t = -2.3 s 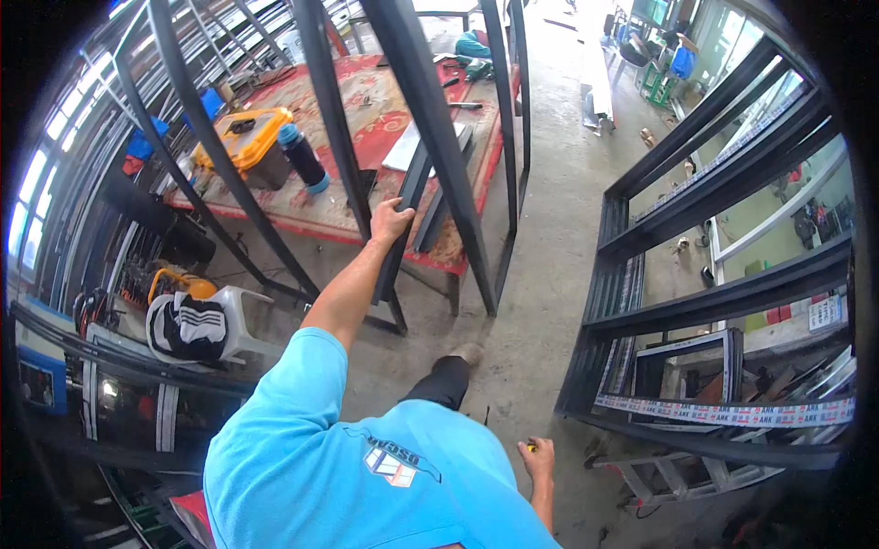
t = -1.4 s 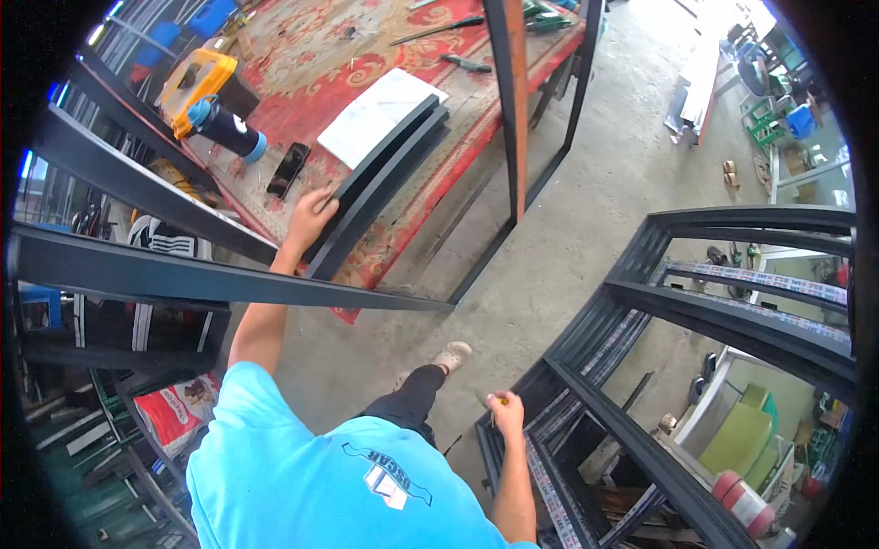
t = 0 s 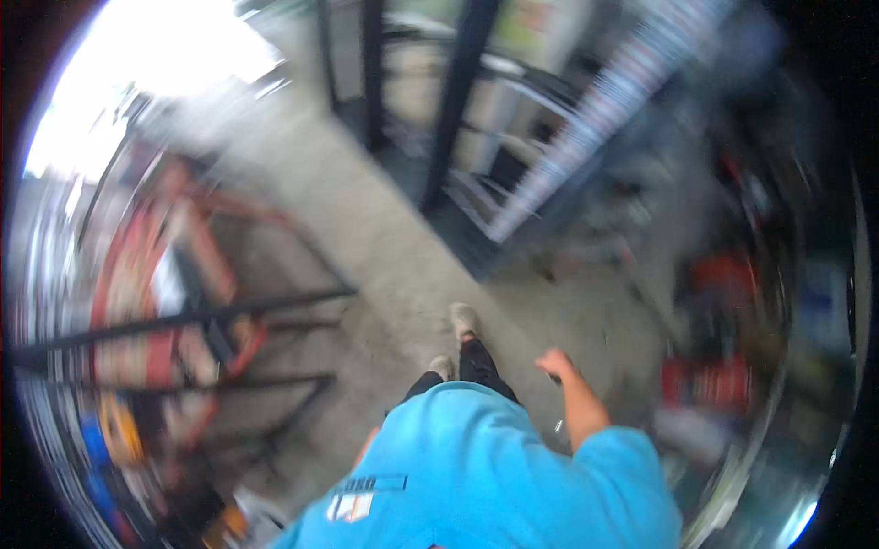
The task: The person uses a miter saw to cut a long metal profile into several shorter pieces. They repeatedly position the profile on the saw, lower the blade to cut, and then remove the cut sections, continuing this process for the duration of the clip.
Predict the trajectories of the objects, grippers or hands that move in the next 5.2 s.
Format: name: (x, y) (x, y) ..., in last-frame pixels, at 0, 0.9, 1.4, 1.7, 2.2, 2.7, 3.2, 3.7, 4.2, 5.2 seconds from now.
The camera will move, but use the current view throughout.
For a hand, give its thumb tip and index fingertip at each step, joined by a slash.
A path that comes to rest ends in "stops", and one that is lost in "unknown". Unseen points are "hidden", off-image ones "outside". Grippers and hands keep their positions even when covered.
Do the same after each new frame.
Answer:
yellow and black tape measure: (554, 375) (562, 477) (562, 522) (541, 529) (669, 482) (723, 478) stops
black metal profile with orange film: hidden (707, 285) (707, 285) (707, 285) (707, 285) (707, 285) (707, 285) (707, 287) (694, 285) (800, 373)
plain black metal profile: hidden (708, 293) (708, 293) (708, 293) (708, 293) (708, 293) (708, 293) (709, 293) (697, 292) (801, 381)
left hand: (385, 418)/(385, 423) outside (596, 414)/(592, 401) (514, 364)/(501, 356) (708, 342)/(699, 339) (684, 354)/(677, 351) (682, 340)/(677, 328) (723, 291)/(726, 276) (708, 290)/(708, 282) (830, 363)/(828, 353)
right hand: (535, 361)/(543, 361) (492, 499)/(487, 507) (553, 499)/(545, 503) (529, 501)/(519, 509) (643, 480)/(635, 478) (706, 484)/(700, 481) (693, 488)/(689, 494) (667, 477)/(664, 479) (702, 431)/(699, 431) (772, 406)/(777, 409)

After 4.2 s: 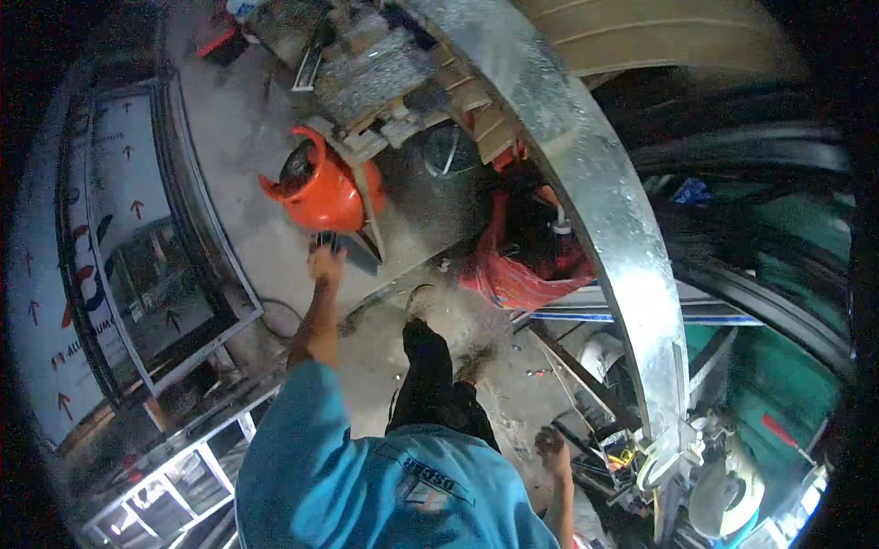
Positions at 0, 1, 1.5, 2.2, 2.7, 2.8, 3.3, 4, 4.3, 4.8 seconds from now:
black metal profile with orange film: (341, 250) (634, 373) (565, 185) (666, 309) (662, 414) (654, 397) (664, 381) (670, 396) (667, 386) (668, 400)
plain black metal profile: (353, 248) (670, 372) (597, 170) (671, 338) stops
Makita miter saw with teal handle: (728, 497) (728, 497) (728, 497) (728, 497) (728, 497) (728, 497) (728, 497) (724, 480) stops
right hand: (535, 441)/(540, 430) (589, 451)/(636, 407) (634, 306)/(654, 270) (689, 403)/(687, 376) (672, 505)/(684, 498) (669, 515)/(680, 508) (698, 547)/(708, 543) (769, 489)/(772, 481) stops

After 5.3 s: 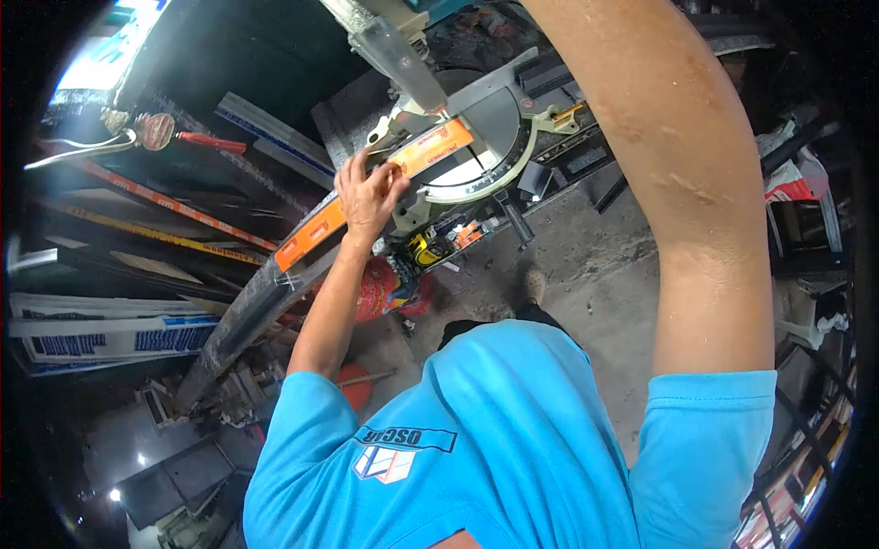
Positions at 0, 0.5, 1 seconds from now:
left hand: (403, 182)/(391, 164) (379, 184)/(386, 153) (392, 183)/(391, 145)

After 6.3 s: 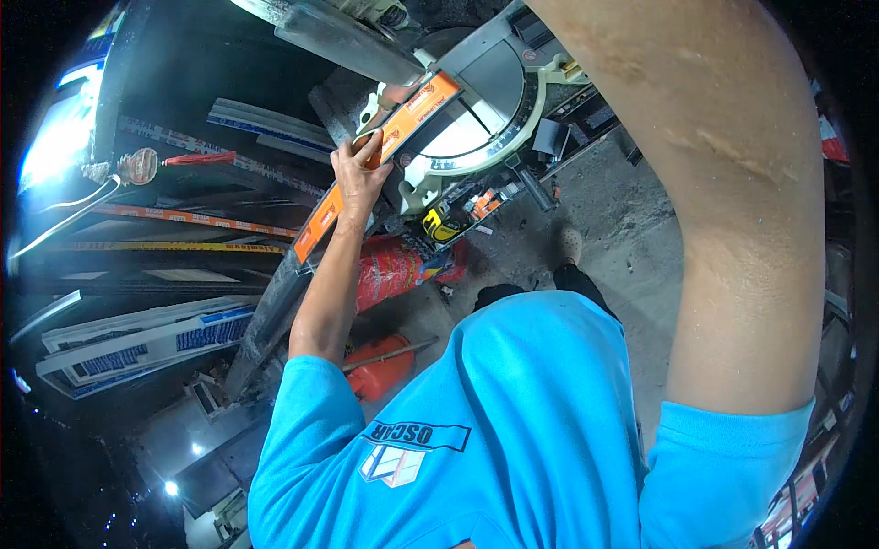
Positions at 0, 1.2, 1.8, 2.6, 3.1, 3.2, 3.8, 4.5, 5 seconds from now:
Makita miter saw with teal handle: (350, 33) (367, 37) (408, 2) (390, 28) (359, 34) (348, 43) (357, 46) (394, 26) (244, 106)
left hand: (386, 167)/(380, 131) (388, 162)/(382, 129) (401, 151)/(395, 119) (398, 154)/(393, 125) (390, 158)/(380, 128) (387, 160)/(377, 132) (387, 161)/(380, 130) (391, 151)/(391, 125) (399, 151)/(395, 124)

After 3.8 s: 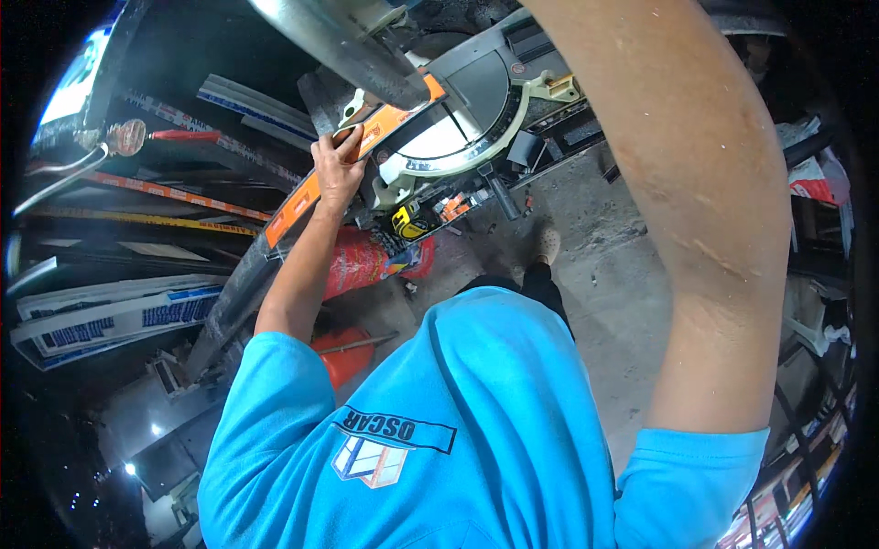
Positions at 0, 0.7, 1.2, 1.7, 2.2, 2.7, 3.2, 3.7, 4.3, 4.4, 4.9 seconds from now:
Makita miter saw with teal handle: (350, 44) (389, 28) (236, 96) (236, 96) (236, 96) (236, 96) (236, 96) outside (364, 6) (364, 10) hidden
left hand: (364, 156)/(362, 126) (370, 146)/(373, 121) (378, 148)/(377, 121) (384, 154)/(373, 122) (362, 177)/(346, 151) (384, 155)/(371, 132) (390, 153)/(374, 128) (390, 155)/(373, 132) (390, 154)/(373, 131) (389, 153)/(374, 130) (364, 161)/(358, 136)
right hand: outside outside (389, 156)/(391, 143) (402, 112)/(415, 116) (404, 109)/(416, 114) (401, 110)/(412, 116) (118, 65)/(174, 33) unknown

